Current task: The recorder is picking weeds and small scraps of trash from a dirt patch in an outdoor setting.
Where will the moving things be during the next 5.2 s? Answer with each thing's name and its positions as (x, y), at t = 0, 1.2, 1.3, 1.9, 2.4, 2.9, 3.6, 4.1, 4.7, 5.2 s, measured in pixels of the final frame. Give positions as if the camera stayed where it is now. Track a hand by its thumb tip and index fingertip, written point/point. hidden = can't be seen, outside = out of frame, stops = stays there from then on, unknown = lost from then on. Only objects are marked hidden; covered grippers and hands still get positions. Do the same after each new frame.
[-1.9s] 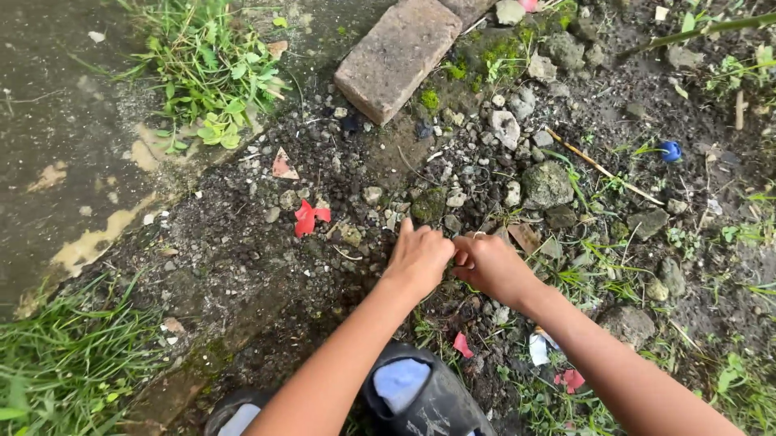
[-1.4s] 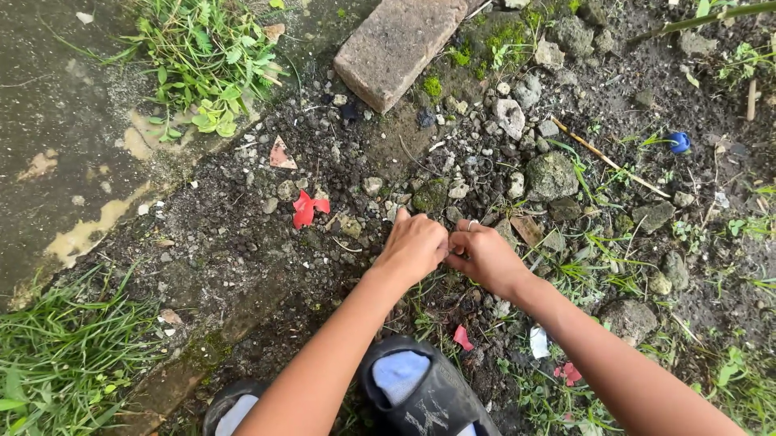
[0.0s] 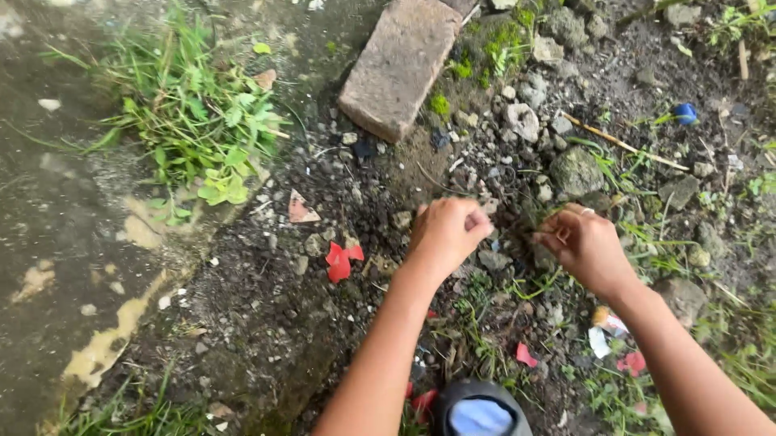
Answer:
small bunch of green weeds: hidden (521, 298) (520, 299) (554, 295) (545, 274) (498, 285) (544, 279) (490, 310) (491, 317) (530, 238)
left hand: (490, 229)/(484, 232) (488, 306)/(486, 314) (490, 307)/(486, 313) (482, 297)/(482, 304) (480, 289)/(481, 278) (484, 291)/(485, 284) (476, 295)/(476, 293) (477, 324)/(468, 305) (475, 312)/(470, 302) (482, 263)/(469, 263)
right hand: (539, 238)/(556, 238) (533, 302)/(531, 290) (534, 301)/(532, 291) (567, 288)/(552, 292) (536, 284)/(541, 282) (499, 295)/(501, 281) (525, 269)/(533, 267) (497, 319)/(487, 312) (498, 327)/(490, 307) (551, 244)/(542, 240)

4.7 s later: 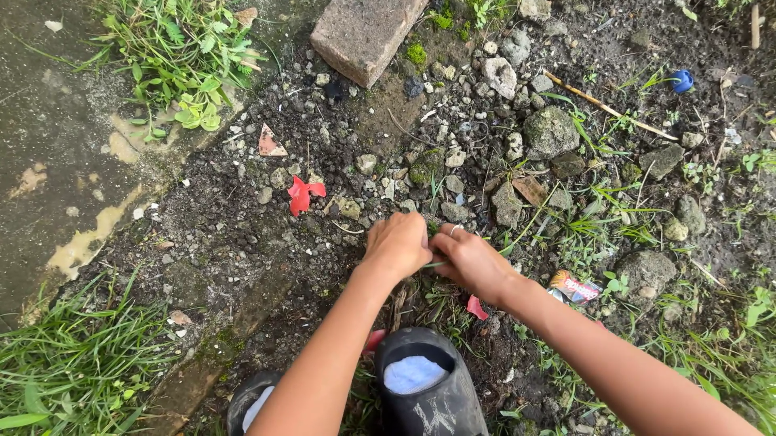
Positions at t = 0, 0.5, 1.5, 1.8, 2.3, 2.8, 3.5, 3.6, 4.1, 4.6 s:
small bunch of green weeds: (434, 260) (477, 185) (442, 245) (441, 246) (440, 246) (457, 212) (489, 173) (486, 173) (503, 165) (543, 123)
left hand: (420, 255)/(417, 246) (421, 201)/(412, 202) (428, 253)/(421, 243) (423, 243)/(419, 245) (421, 238)/(418, 241) (436, 218)/(425, 215) (425, 182)/(416, 182) (431, 183)/(421, 185) (436, 199)/(437, 197) (453, 164)/(448, 165)
right hand: (440, 270)/(434, 250) (496, 191)/(489, 187) (444, 247)/(447, 234) (443, 245)/(448, 230) (443, 245)/(447, 228) (459, 220)/(458, 207) (492, 181)/(493, 174) (500, 171)/(497, 170) (513, 177)/(519, 183) (549, 140)/(547, 148)

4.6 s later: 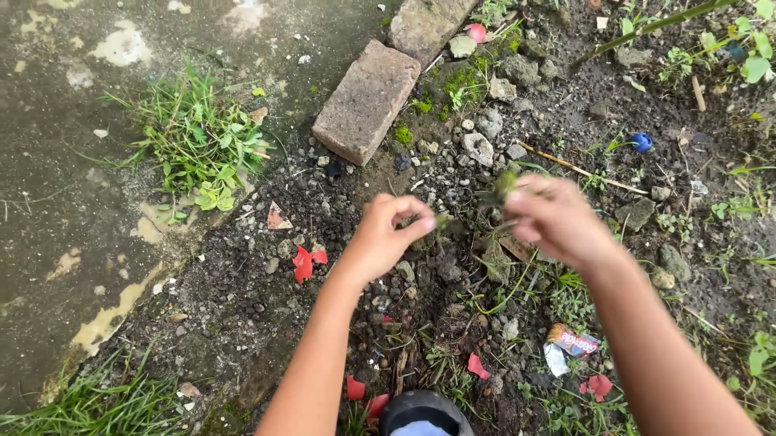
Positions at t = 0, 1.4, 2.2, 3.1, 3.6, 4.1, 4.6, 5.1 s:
thin grass tuft with muddy roots: hidden hidden hidden (505, 235) (498, 239) (509, 234) (526, 239) (535, 241)
left hand: (435, 224)/(431, 225) (184, 177)/(175, 189) (435, 284)/(428, 270) (422, 273)/(417, 264) (446, 274)/(442, 266) (439, 271)/(437, 264) (436, 267)/(435, 261) (434, 265)/(432, 260)
right hand: (512, 198)/(512, 205) (303, 148)/(303, 145) (486, 284)/(487, 283) (512, 237)/(513, 236) (498, 241)/(505, 237) (521, 233)/(519, 228) (534, 232)/(540, 229) (541, 227)/(548, 230)

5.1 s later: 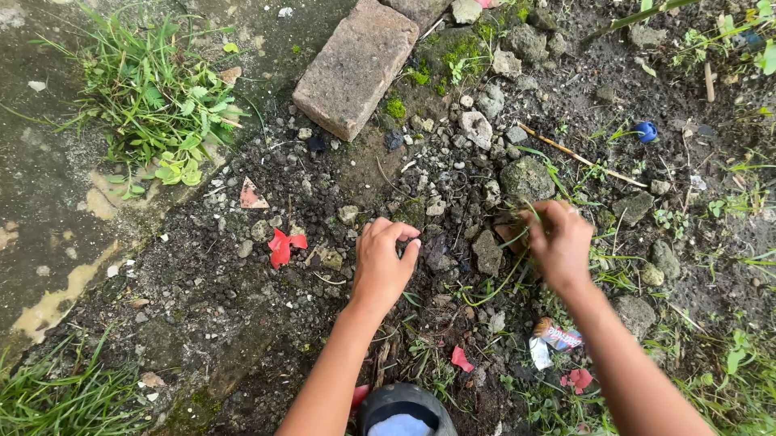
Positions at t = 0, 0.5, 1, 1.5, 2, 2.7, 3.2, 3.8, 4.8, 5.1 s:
thin grass tuft with muddy roots: (524, 223) (530, 222) (586, 201) (522, 177) (350, 169) hidden hidden hidden hidden hidden
tiny weed sprig: hidden hidden hidden hidden hidden hidden hidden (378, 308) (458, 243) (431, 249)
left hand: (415, 244)/(413, 239) (414, 244)/(412, 239) (412, 242)/(408, 236) (406, 238)/(403, 231) (277, 202)/(274, 205) (164, 181)/(156, 195) (350, 318)/(350, 303) (349, 315)/(353, 315) (375, 269)/(373, 271) (394, 265)/(393, 255)
right hand: (531, 209)/(538, 212) (534, 210)/(538, 209) (626, 193)/(619, 194) (545, 196)/(539, 189) (341, 166)/(357, 172) (253, 120)/(277, 128) (397, 308)/(380, 290) (389, 311)/(386, 300) (448, 252)/(453, 245) (442, 251)/(445, 249)

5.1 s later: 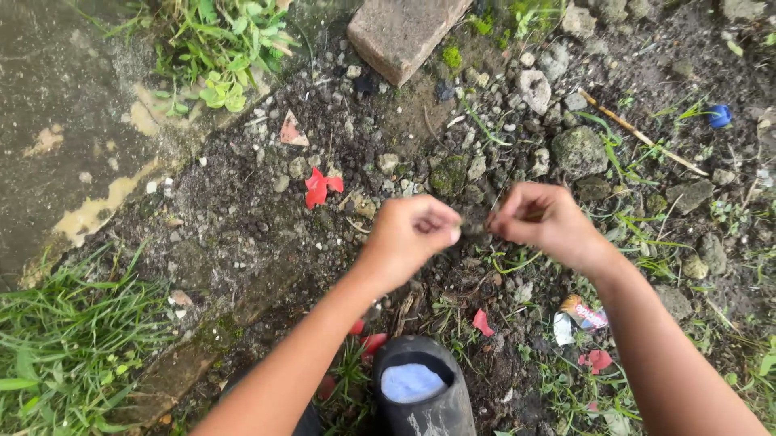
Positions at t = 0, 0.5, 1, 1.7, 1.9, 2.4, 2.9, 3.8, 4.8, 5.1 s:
tiny weed sprig: (490, 223) (412, 144) hidden hidden hidden hidden hidden hidden hidden hidden
long grass blade with pale stem: (610, 144) (610, 144) (610, 144) (610, 144) (647, 141) (649, 165) (685, 138) (536, 174) (231, 0) (261, 1)
small green weed sprig: (485, 127) hidden hidden hidden hidden hidden hidden hidden (512, 147) (442, 110)
left hand: (450, 233)/(451, 222) (331, 128)/(337, 125) (266, 19)/outside (571, 105)/(584, 76) (552, 107)/(570, 85) (510, 117)/(516, 111) (534, 134)/(539, 131) (542, 159)/(545, 146) (229, 20)/outside (384, 91)/(381, 84)
right hand: (501, 226)/(505, 225) (427, 154)/(424, 158) (414, 132)/(406, 119) (613, 164)/(654, 155) (605, 158)/(620, 160) (638, 171)/(644, 181) (676, 155)/(686, 172) (548, 189)/(548, 184) (525, 167)/(524, 160) (451, 112)/(449, 109)

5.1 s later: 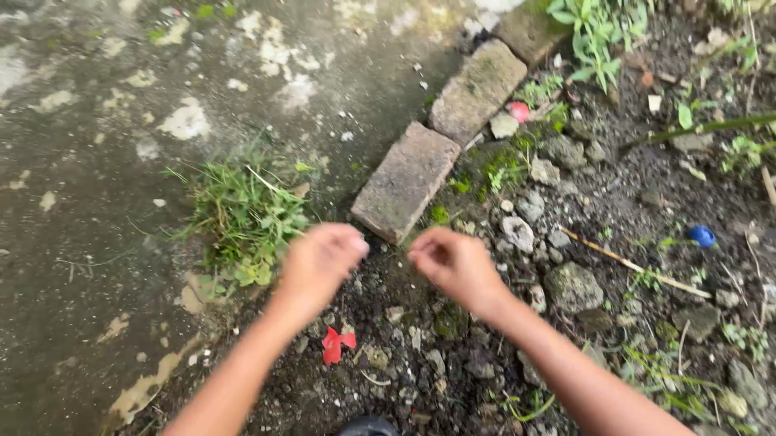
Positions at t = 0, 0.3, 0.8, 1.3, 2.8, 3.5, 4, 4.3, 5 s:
small green weed sprig: (410, 257) (379, 254) (230, 184) hidden hidden hidden hidden hidden hidden
left hand: (361, 248)/(359, 241) (370, 252)/(374, 253) (234, 184)/(224, 174) (293, 144)/(292, 125) (457, 199)/(443, 144) stops
right hand: (417, 257)/(416, 253) (390, 265)/(390, 263) (498, 189)/(508, 177) (499, 182)/(503, 178) (521, 164)/(526, 167) (529, 168)/(533, 171) (538, 160)/(540, 159) (543, 156)/(543, 158) (543, 164)/(547, 159)

